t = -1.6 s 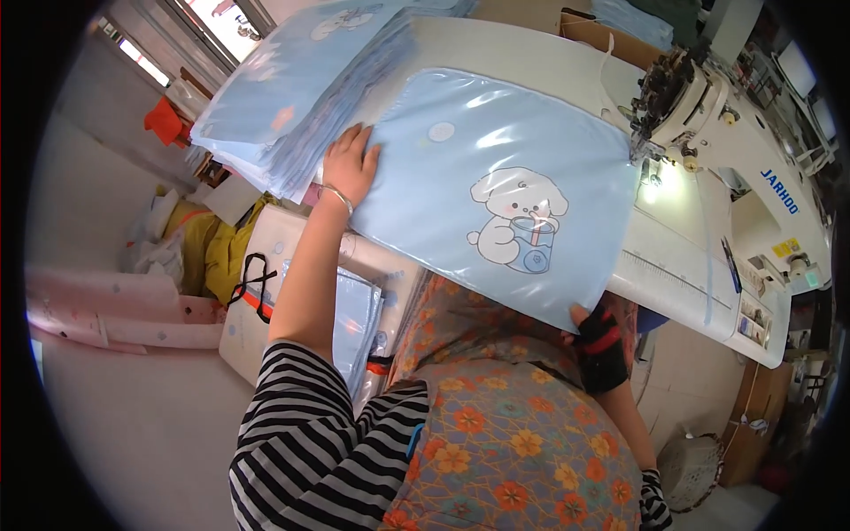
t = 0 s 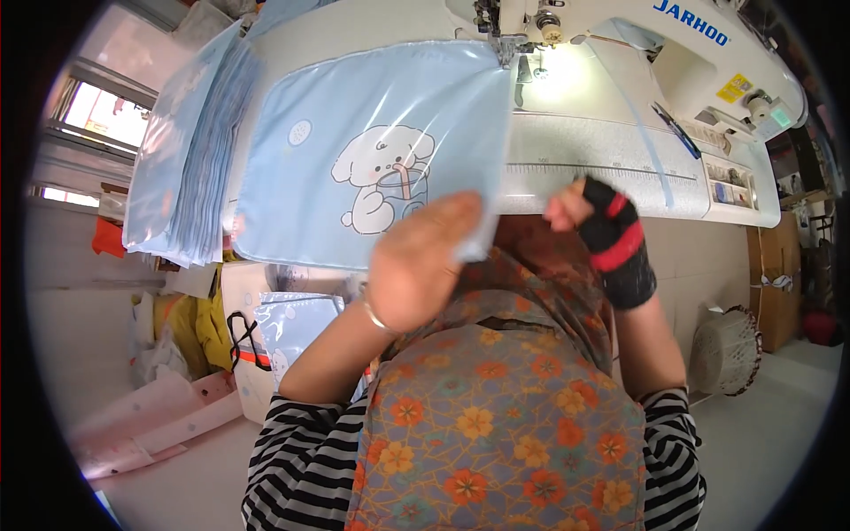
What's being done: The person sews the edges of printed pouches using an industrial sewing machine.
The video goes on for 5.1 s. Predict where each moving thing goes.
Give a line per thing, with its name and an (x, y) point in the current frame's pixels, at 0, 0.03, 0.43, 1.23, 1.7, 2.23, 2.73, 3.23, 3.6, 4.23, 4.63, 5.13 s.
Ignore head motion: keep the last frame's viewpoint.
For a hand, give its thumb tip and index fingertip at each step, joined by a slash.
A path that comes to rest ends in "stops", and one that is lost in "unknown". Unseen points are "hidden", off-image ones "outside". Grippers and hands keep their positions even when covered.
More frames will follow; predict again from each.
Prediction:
light blue puppy-print pouch: (379, 155) (377, 156) (383, 166) (386, 93) (389, 47) (363, 26) (306, 49) (264, 65) (318, 287) (310, 358) (309, 363) (288, 360)
left hand: (447, 238)/(463, 205) (464, 252)/(483, 217) (495, 274)/(513, 236) (491, 178)/(512, 152) (477, 118)/(496, 96) (452, 74)/(453, 41) (327, 102)/(329, 87) (193, 219)/(195, 190) (255, 359)/(257, 348) (334, 351)/(325, 339) (337, 355)/(336, 352) (249, 204)/(212, 178)
right hand: (563, 192)/(553, 206) (562, 171)/(555, 182) (539, 112)/(512, 99) (539, 115)/(518, 107) (539, 121)/(515, 106) (542, 106)/(523, 101) (544, 107)/(527, 101) (455, 88)/(459, 23) (471, 99)/(454, 73) (517, 131)/(503, 123) (507, 137)/(494, 127) (488, 162)/(476, 153)

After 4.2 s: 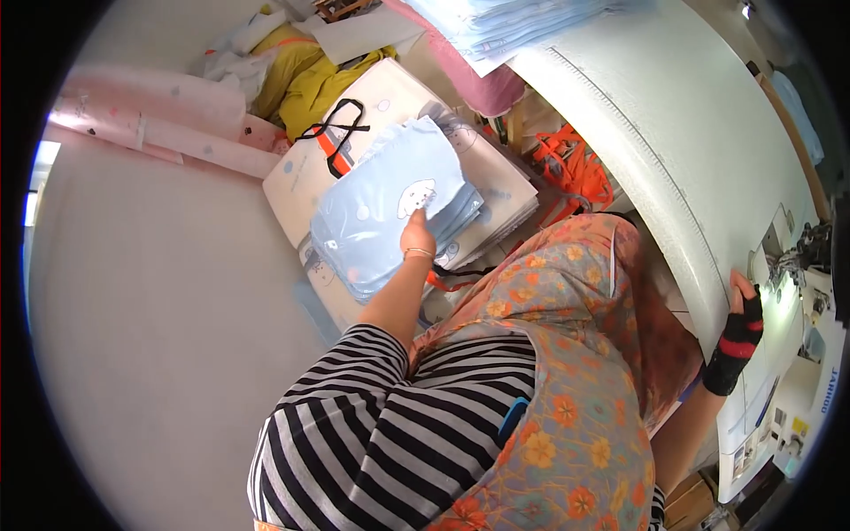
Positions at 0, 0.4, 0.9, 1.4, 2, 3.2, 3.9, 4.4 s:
light blue puppy-print pouch: (385, 206) (376, 206) (683, 326) stops
light blue puppy-print pouch: (485, 13) (485, 13) (485, 13) outside outside (628, 207) (639, 201) (636, 199)
left hand: (416, 225)/(418, 208) (412, 229)/(411, 224) (601, 89)/(620, 35) outside outside (752, 207)/(752, 193) (758, 195)/(755, 187) (751, 204)/(750, 188)
right hand: (734, 288)/(735, 274) (732, 287)/(733, 272) (718, 290)/(721, 278) (714, 288)/(718, 275) (713, 288)/(717, 275) (685, 328)/(708, 303) (716, 312)/(733, 290) (751, 306)/(754, 284)

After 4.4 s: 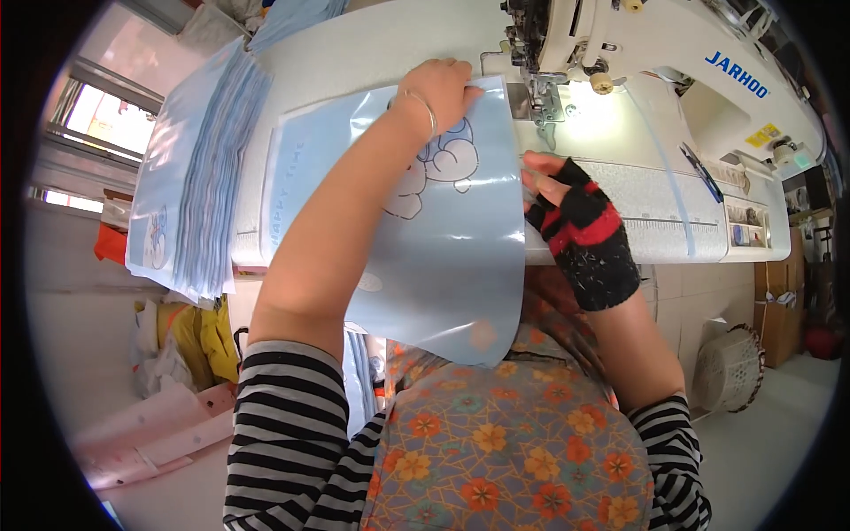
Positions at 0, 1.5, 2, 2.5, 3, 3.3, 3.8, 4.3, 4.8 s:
light blue puppy-print pouch: (405, 219) (405, 200) (401, 202) (416, 221) (428, 213) (423, 214) (416, 219) (428, 221) (434, 239)
left hand: (474, 93)/(460, 85) (471, 81)/(460, 80) (477, 87)/(477, 74) (523, 172)/(519, 129) (537, 149)/(532, 108) (536, 144)/(527, 107) (316, 141)/(304, 126) (305, 121)/(303, 122) (302, 117)/(297, 120)
right hand: (542, 181)/(526, 159) (501, 211)/(490, 176) (498, 200)/(489, 175) (534, 268)/(520, 235) (553, 241)/(539, 207) (553, 269)/(550, 246) (543, 288)/(527, 254) (515, 306)/(507, 275) (505, 316)/(489, 290)

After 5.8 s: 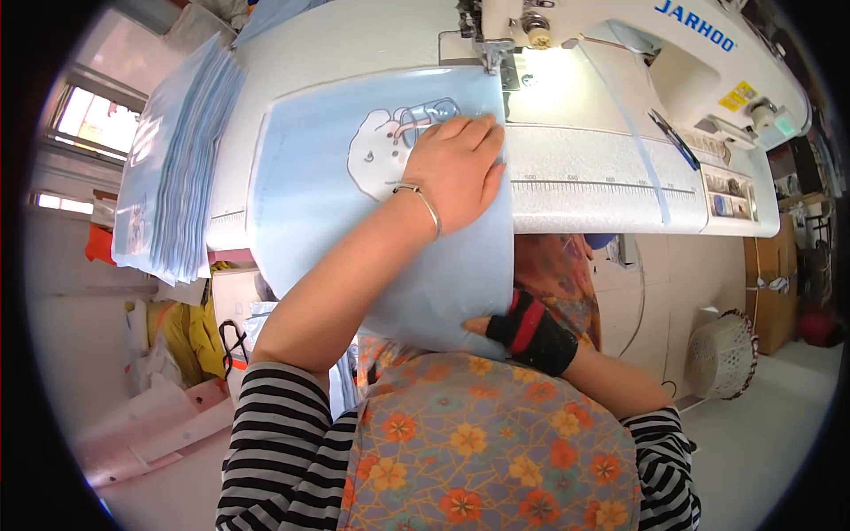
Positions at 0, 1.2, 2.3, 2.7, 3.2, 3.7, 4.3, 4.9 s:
light blue puppy-print pouch: (385, 212) (385, 160) (383, 125) (380, 78) (361, 80) (349, 136) (372, 167) (377, 182)
left hand: (494, 165)/(498, 131) (452, 269)/(464, 219) (297, 232)/(311, 196) (291, 165)/(312, 140) (309, 180)/(322, 157) (387, 253)/(386, 245) (481, 268)/(480, 258) (444, 284)/(470, 233)
right hand: (467, 331)/(460, 309) (497, 262)/(490, 247) (530, 214)/(501, 188) (501, 166)/(491, 135) (493, 146)/(489, 101) (496, 142)/(483, 102) (511, 242)/(491, 208) (517, 275)/(506, 252)

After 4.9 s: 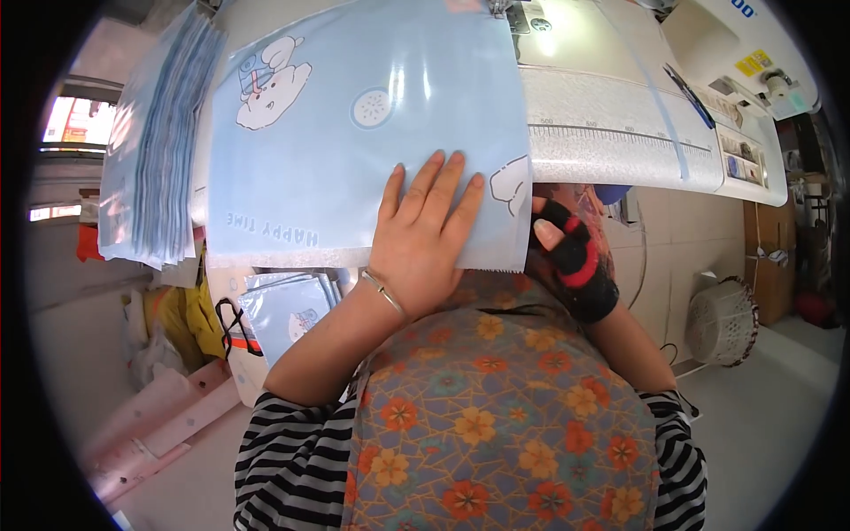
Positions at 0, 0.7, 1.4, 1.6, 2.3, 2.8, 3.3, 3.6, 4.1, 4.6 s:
light blue puppy-print pouch: (372, 130) (353, 139) (356, 129) (361, 118) (360, 40) (352, 27) (336, 89) (351, 106) (381, 130) (379, 136)
left hand: (451, 240)/(479, 182) (408, 245)/(419, 186) (261, 246)/(265, 217) (260, 239)/(266, 206) (243, 157)/(263, 112) (247, 145)/(267, 111) (320, 251)/(331, 211) (403, 298)/(415, 259) (320, 240)/(298, 205) (257, 240)/(246, 219)
right hand: (531, 228)/(517, 203) (525, 199)/(510, 182) (518, 202)/(502, 186) (525, 189)/(505, 175) (526, 112)/(491, 78) (488, 98)/(486, 51) (507, 84)/(490, 53) (517, 82)/(497, 58) (520, 81)/(502, 49) (518, 101)/(502, 81)

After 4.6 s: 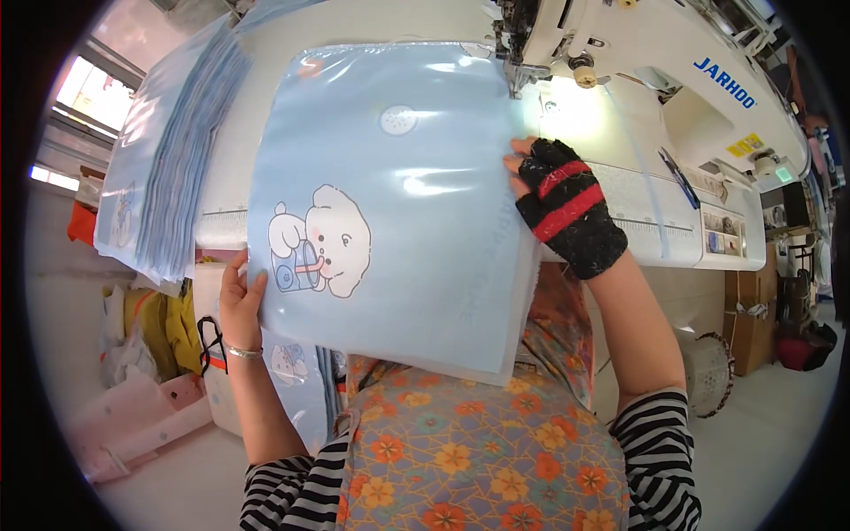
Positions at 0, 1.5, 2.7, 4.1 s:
light blue puppy-print pouch: (392, 199) (403, 56) (374, 68) (374, 139)
left hand: (260, 276)/(250, 252) (284, 102)/(278, 95) (253, 182)/(267, 149) (512, 233)/(528, 206)
right hand: (523, 183)/(512, 163) (524, 168)/(516, 132) (508, 169)/(503, 153) (547, 163)/(518, 141)

